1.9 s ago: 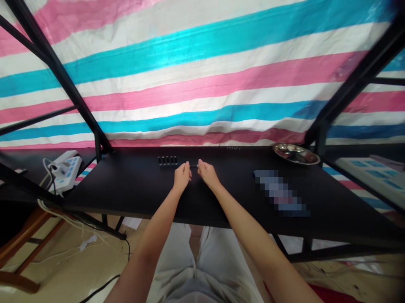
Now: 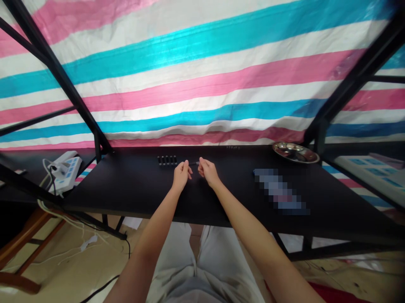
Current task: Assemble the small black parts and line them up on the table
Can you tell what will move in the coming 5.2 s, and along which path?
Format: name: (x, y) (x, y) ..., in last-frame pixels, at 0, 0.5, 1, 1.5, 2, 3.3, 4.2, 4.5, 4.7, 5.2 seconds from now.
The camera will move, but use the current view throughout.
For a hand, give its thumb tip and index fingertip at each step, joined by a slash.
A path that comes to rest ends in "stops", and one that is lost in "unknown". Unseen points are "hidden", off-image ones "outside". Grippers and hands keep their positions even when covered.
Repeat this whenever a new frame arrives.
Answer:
small black part with silver tip: (196, 163) (200, 156) (191, 162) (193, 163) (194, 164) (211, 147) (214, 148) stops
small black part with silver tip: (175, 160) (175, 160) (175, 160) (175, 160) (175, 160) (175, 160) (175, 160) (175, 160) (178, 161) (185, 162)
left hand: (188, 160)/(190, 170) (193, 163)/(191, 166) (192, 163)/(190, 166) (192, 163)/(189, 166) (189, 164)/(190, 167) (197, 171)/(197, 176) (191, 168)/(192, 168) (184, 167)/(177, 155) (181, 164)/(172, 153) (182, 161)/(184, 159)
right hand: (200, 157)/(202, 168) (206, 155)/(203, 161) (192, 166)/(190, 168) (191, 169)/(191, 171) (191, 170)/(193, 171) (208, 149)/(209, 150) (215, 152)/(215, 147) (217, 153)/(219, 151) (213, 159)/(215, 156) (210, 161)/(210, 159)

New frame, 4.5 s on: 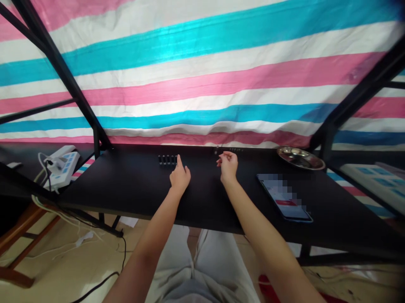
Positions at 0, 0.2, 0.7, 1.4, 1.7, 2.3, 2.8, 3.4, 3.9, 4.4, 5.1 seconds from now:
small black part with silver tip: (177, 159) (179, 160) (187, 163) (197, 166) (197, 166) (199, 166) (201, 168) (201, 162) (197, 169) (202, 165) (215, 151)
left hand: (186, 168)/(179, 155) (183, 165)/(174, 153) (184, 161)/(186, 159) (199, 169)/(197, 166) (198, 167)/(196, 165) (194, 163)/(192, 170) (193, 162)/(191, 168) (195, 164)/(192, 168) (197, 166)/(195, 170) (194, 168)/(193, 168) (195, 170)/(196, 169)
right hand: (221, 155)/(223, 153) (217, 161)/(219, 158) (214, 163)/(214, 160) (209, 162)/(208, 174) (207, 163)/(207, 174) (207, 163)/(207, 174) (202, 167)/(201, 169) (202, 168)/(202, 170) (197, 174)/(197, 174) (201, 164)/(205, 167) (212, 154)/(213, 154)

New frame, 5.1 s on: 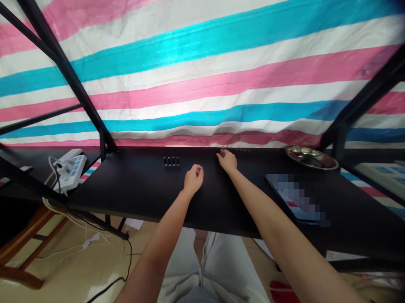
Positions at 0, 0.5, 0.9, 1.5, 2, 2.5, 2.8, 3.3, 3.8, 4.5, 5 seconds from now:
small black part with silver tip: (178, 162) (178, 162) (178, 162) (178, 162) (178, 162) (178, 162) (179, 160) (182, 160) (205, 164) stops
left hand: (201, 171)/(203, 170) (202, 171)/(204, 170) (202, 171)/(204, 171) (202, 172)/(204, 171) (200, 170)/(201, 168) (194, 163)/(195, 157) (178, 159)/(182, 154) (181, 158)/(184, 159) (204, 166)/(205, 165) (193, 164)/(196, 168) (205, 169)/(202, 168)
right hand: (218, 155)/(219, 155) (217, 154)/(218, 155) (221, 156)/(221, 155) (220, 156)/(221, 155) (222, 155)/(224, 152) (228, 157)/(228, 156) (225, 160)/(225, 158) (221, 162)/(221, 159) (217, 161)/(216, 170) unknown

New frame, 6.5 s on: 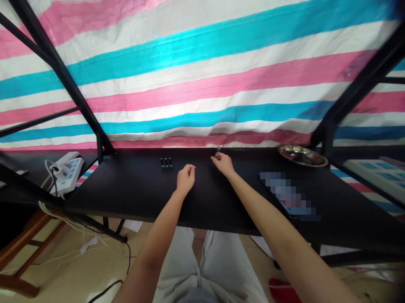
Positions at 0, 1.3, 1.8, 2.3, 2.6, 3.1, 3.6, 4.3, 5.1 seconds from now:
small black part with silver tip: (170, 162) (170, 162) (170, 162) (171, 162) (171, 162) (183, 160) (200, 166) stops
left hand: (193, 169)/(196, 169) (199, 174)/(201, 176) (199, 174)/(201, 175) (185, 157)/(187, 158) (171, 162)/(172, 154) (181, 159)/(183, 159) (197, 167)/(196, 165) (193, 164)/(193, 175) (188, 162)/(189, 173)
right hand: (211, 158)/(213, 159) (217, 159)/(217, 158) (220, 158)/(224, 155) (211, 167)/(209, 161) (210, 168)/(207, 162) (208, 168)/(205, 163) (206, 162)/(208, 172) (203, 164)/(205, 173) (203, 167)/(201, 164)

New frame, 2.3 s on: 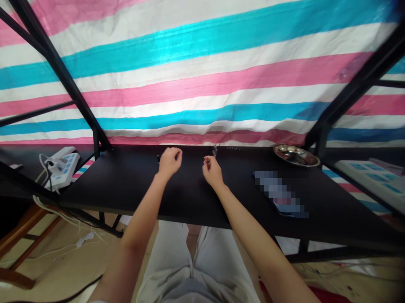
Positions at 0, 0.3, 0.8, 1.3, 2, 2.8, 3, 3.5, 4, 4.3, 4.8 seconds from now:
small black part with silver tip: (167, 160) (167, 160) (179, 158) (196, 164) (193, 166) (193, 163) (192, 165) (193, 164) (194, 170) (197, 167) (210, 157)
left hand: (180, 154)/(183, 155) (167, 160)/(168, 152) (177, 156)/(179, 156) (192, 165)/(192, 163) (188, 162)/(188, 172) (183, 159)/(184, 170) (184, 160)/(185, 169) (191, 169)/(193, 166) (193, 171)/(195, 169) (190, 170)/(192, 168) (187, 171)/(191, 170)
right hand: (206, 164)/(204, 159) (205, 166)/(202, 160) (203, 166)/(201, 161) (201, 159)/(203, 170) (198, 162)/(200, 171) (198, 165)/(196, 162) (197, 167)/(194, 164) (199, 166)/(197, 163) (196, 173)/(193, 174) (197, 169)/(197, 169) (207, 158)/(207, 160)

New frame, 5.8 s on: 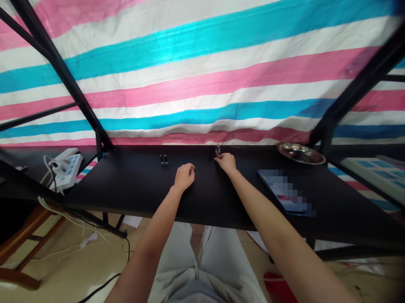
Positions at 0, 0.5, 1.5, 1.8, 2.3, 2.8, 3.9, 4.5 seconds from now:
small black part with silver tip: (166, 160) (166, 160) (190, 153) (197, 157) (201, 163) (198, 163) (192, 166) (205, 161)
left hand: (191, 170)/(196, 169) (184, 163)/(187, 157) (184, 153)/(185, 152) (190, 162)/(192, 159) (195, 166)/(196, 162) (192, 165)/(193, 162) (197, 166)/(196, 166) (208, 162)/(206, 164)
right hand: (215, 159)/(217, 159) (215, 162)/(218, 154) (207, 163)/(204, 160) (208, 160)/(206, 165) (206, 160)/(207, 169) (202, 166)/(200, 162) (219, 161)/(218, 161) (218, 161)/(218, 161)

